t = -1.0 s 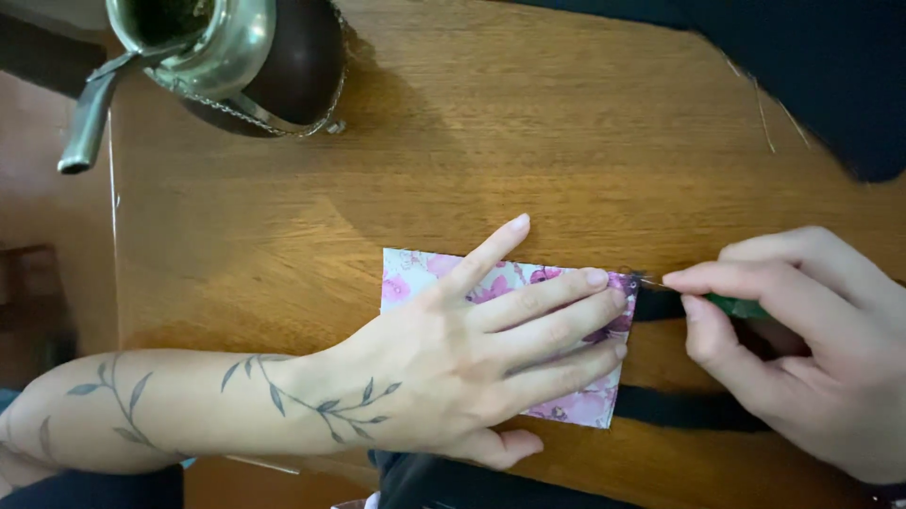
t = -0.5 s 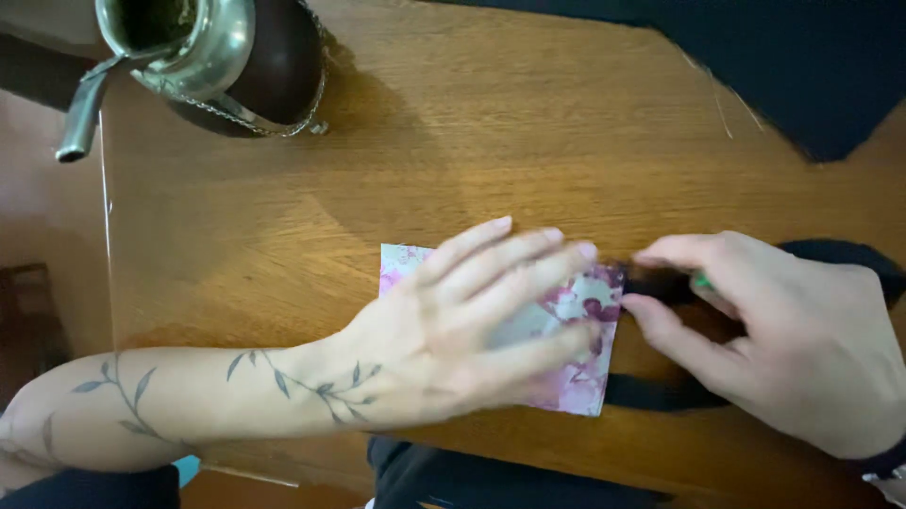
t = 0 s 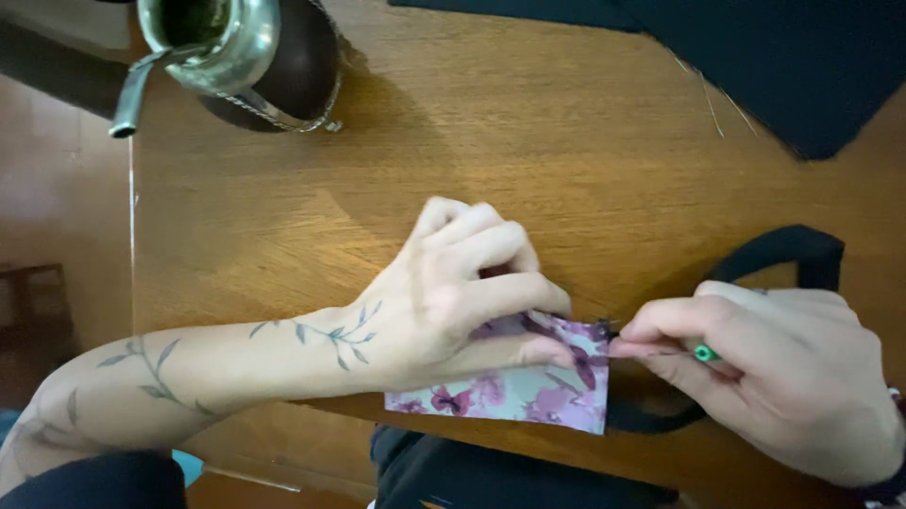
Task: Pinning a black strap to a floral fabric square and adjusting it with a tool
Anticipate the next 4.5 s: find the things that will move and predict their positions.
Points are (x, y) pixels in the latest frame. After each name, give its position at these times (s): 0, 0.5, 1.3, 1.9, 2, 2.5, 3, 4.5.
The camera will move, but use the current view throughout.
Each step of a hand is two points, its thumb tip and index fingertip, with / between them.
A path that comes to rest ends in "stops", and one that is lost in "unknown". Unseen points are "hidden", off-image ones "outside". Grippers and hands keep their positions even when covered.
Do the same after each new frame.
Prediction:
pink floral fabric square: (512, 379) (537, 385) (587, 358) (587, 360) (587, 360) (577, 371) (566, 385) (503, 373)
black strap: (750, 257) (680, 328) (667, 255) (676, 263) (676, 263) (627, 270) (704, 240) (688, 302)
green seam ripper: (704, 352) (743, 315) (667, 315) (691, 333) (694, 334) (685, 324) (675, 333) (706, 225)
left hand: (571, 365)/(561, 309) (626, 317)/(576, 339) (586, 317)/(532, 346) (574, 323)/(532, 343) (577, 324)/(534, 343) (584, 301)/(536, 333) (576, 302)/(528, 336) (573, 304)/(541, 301)
right hand: (627, 354)/(630, 337) (711, 306)/(681, 283) (646, 332)/(616, 301) (642, 347)/(615, 302) (642, 349)/(615, 300) (634, 324)/(615, 285) (642, 328)/(624, 305) (714, 284)/(719, 264)

